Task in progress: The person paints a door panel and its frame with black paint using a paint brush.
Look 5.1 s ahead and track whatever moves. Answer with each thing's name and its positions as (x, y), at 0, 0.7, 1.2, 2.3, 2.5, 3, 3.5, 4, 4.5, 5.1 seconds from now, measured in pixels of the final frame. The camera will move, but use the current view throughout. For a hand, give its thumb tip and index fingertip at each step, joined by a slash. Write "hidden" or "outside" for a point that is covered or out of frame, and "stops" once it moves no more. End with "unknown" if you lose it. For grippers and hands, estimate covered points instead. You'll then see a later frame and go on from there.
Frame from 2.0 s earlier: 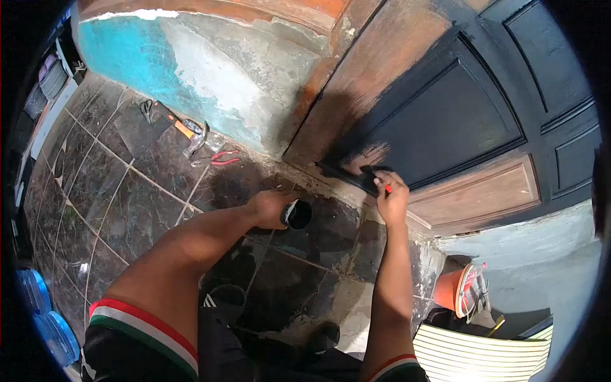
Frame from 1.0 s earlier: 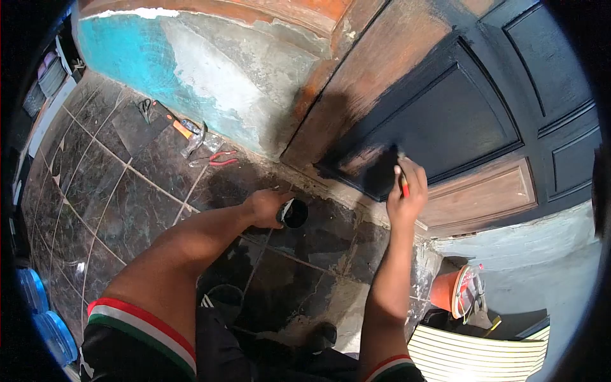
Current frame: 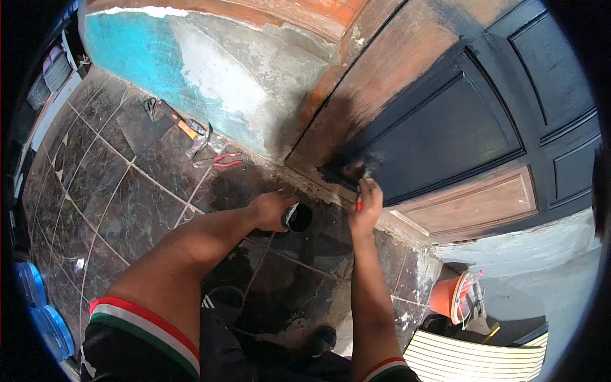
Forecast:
paint brush with red-tipped handle: (364, 183) (374, 176) (382, 172) (331, 183) (351, 199) (354, 203) (361, 208) (380, 191) (376, 187) (356, 197)
small can of black paint: (298, 217) (296, 217) (296, 216) (285, 210) (288, 212) (289, 215) stops
left hand: (284, 231)/(301, 196) (283, 230)/(299, 195) (283, 231)/(298, 196) (274, 226)/(285, 194) (276, 226)/(285, 197) (278, 229)/(288, 203) (276, 228)/(289, 198) (281, 228)/(298, 195) (277, 230)/(295, 197) (279, 231)/(294, 200)
right hand: (360, 197)/(361, 180) (366, 188)/(370, 173) (379, 169)/(379, 161) (335, 180)/(331, 180) (355, 192)/(352, 190) (351, 200)/(352, 198) (360, 211)/(362, 207) (374, 204)/(377, 190) (376, 194)/(375, 182) (351, 210)/(350, 196)

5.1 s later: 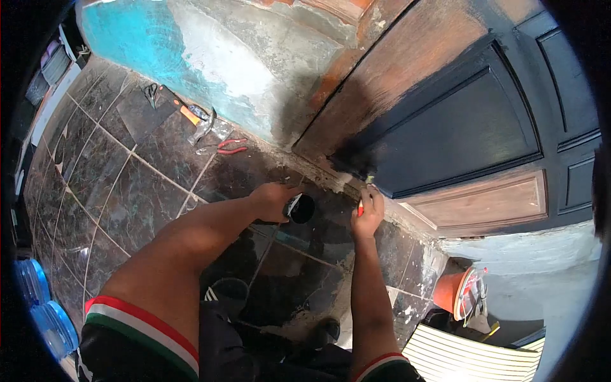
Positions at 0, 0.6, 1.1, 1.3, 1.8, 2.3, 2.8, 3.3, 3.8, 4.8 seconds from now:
paint brush with red-tipped handle: (367, 189) (356, 190) (362, 180) (358, 184) (346, 186) (371, 177) (397, 171) (412, 171) (404, 171) (347, 203)
small can of black paint: (300, 208) (302, 209) (311, 204) (308, 204) (306, 205) (299, 205) (306, 206) (309, 208) (305, 205) (313, 198)
left hand: (285, 222)/(301, 189) (292, 225)/(301, 188) (301, 224)/(302, 188) (299, 221)/(290, 204) (294, 226)/(284, 207) (287, 222)/(291, 197) (307, 226)/(311, 203) (309, 227)/(312, 203) (304, 225)/(309, 199) (315, 219)/(317, 189)
right hand: (361, 203)/(361, 188) (361, 200)/(358, 185) (359, 195)/(357, 178) (363, 191)/(359, 178) (348, 198)/(345, 183) (364, 191)/(367, 177) (388, 188)/(391, 177) (397, 187)/(411, 173) (404, 180)/(405, 167) (345, 204)/(349, 202)

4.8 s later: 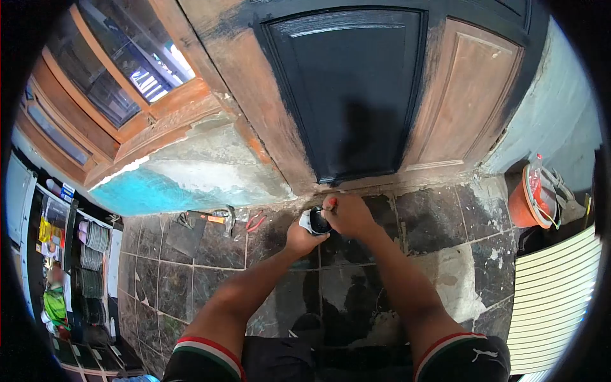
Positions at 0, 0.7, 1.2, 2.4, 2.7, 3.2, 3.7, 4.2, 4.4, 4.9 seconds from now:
paint brush with red-tipped handle: (327, 210) (339, 184) (345, 182) (337, 192) (336, 166) (333, 167) (332, 171) (350, 181) (356, 139) (348, 144)
small can of black paint: (316, 222) (309, 222) (311, 225) (314, 231) stops
left hand: (328, 235)/(316, 212) (318, 236)/(306, 217) (319, 241)/(308, 224) (318, 248)/(311, 227) (319, 247)/(311, 225) (318, 248)/(310, 226) (318, 247)/(310, 225) (317, 248)/(308, 225) (318, 248)/(311, 228) (318, 251)/(311, 230)
right hand: (324, 211)/(329, 208) (344, 189)/(342, 180) (351, 193)/(343, 182) (341, 203)/(334, 192) (340, 178)/(333, 167) (334, 183)/(330, 172) (335, 178)/(328, 167) (353, 189)/(347, 178) (356, 155)/(349, 142) (350, 157)/(342, 144)

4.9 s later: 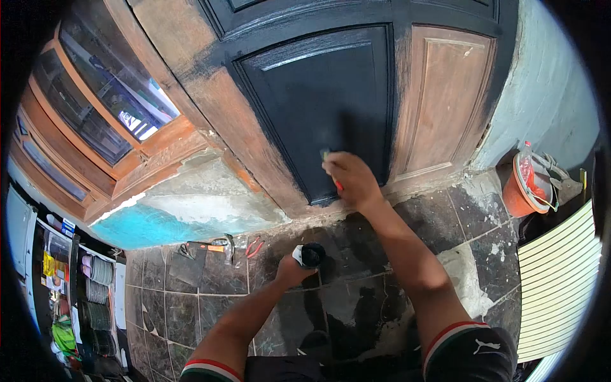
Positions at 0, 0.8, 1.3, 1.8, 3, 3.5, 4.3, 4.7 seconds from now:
paint brush with red-tipped handle: (330, 166) (321, 171) (331, 189) (335, 182) (335, 179) (325, 182) (338, 164) (330, 208)
right hand: (334, 179)/(325, 167) (322, 185)/(317, 175) (326, 191)/(330, 184) (332, 183)/(335, 179) (332, 183)/(334, 179) (321, 193)/(320, 187) (341, 177)/(334, 167) (338, 214)/(330, 208)

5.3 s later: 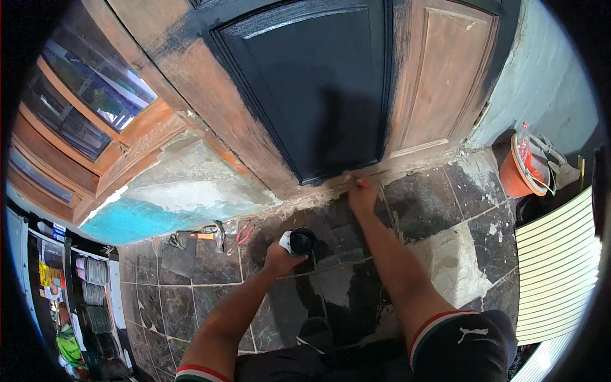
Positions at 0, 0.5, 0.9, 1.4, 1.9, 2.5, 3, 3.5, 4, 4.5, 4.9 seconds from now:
paint brush with red-tipped handle: (353, 178) (314, 197) (350, 194) (386, 179) (384, 182) (350, 183) (397, 139) (386, 173) (390, 133) (376, 92) (359, 169)
small can of black paint: (300, 243) (296, 244) (295, 244) (299, 243) (303, 241) (305, 243) (304, 242) (309, 242) (310, 243) (315, 242) (316, 241)
left hand: (307, 258)/(298, 235) (303, 258)/(293, 237) (303, 259)/(294, 237) (307, 258)/(298, 236) (310, 257)/(301, 234) (313, 259)/(305, 237) (311, 259)/(304, 236) (316, 259)/(308, 237) stops
right hand: (349, 178)/(351, 177) (313, 205)/(312, 197) (345, 194)/(350, 187) (383, 180)/(386, 175) (375, 181)/(378, 176) (350, 183)/(350, 181) (398, 130)/(390, 133) (390, 171)/(390, 174) (395, 132)/(387, 135) (372, 93)/(371, 94) (354, 167)/(357, 170)

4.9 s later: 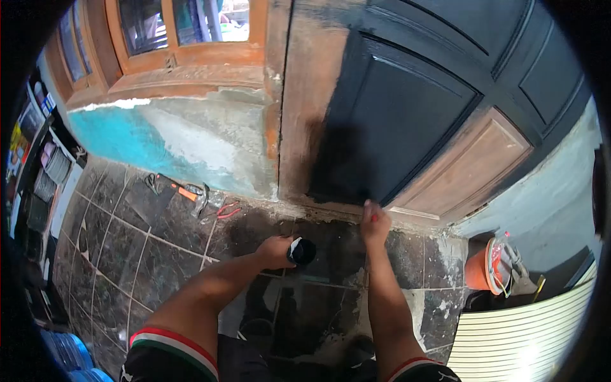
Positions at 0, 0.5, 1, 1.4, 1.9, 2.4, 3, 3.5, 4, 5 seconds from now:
paint brush with red-tipped handle: (370, 207) (344, 214) (333, 192) (336, 168) (338, 144) (410, 94) (424, 182) (470, 139) (464, 144) (419, 123)
small can of black paint: (302, 251) (301, 246) (292, 249) (290, 251) (297, 246) (304, 247) (323, 245) (347, 247) (360, 253) (373, 252)
left hand: (294, 266)/(298, 242) (293, 261)/(299, 228) (285, 265)/(290, 236) (281, 264)/(286, 241) (289, 262)/(294, 231) (297, 263)/(300, 236) (325, 264)/(322, 238) (356, 265)/(348, 240) (369, 266)/(360, 248) (374, 265)/(367, 243)
right hand: (368, 204)/(368, 207) (342, 212)/(343, 210) (326, 194)/(329, 188) (330, 167)/(328, 164) (334, 134)/(335, 141) (416, 102)/(408, 96) (416, 189)/(421, 179) (462, 144)/(467, 135) (459, 142)/(457, 137) (415, 120)/(413, 116)

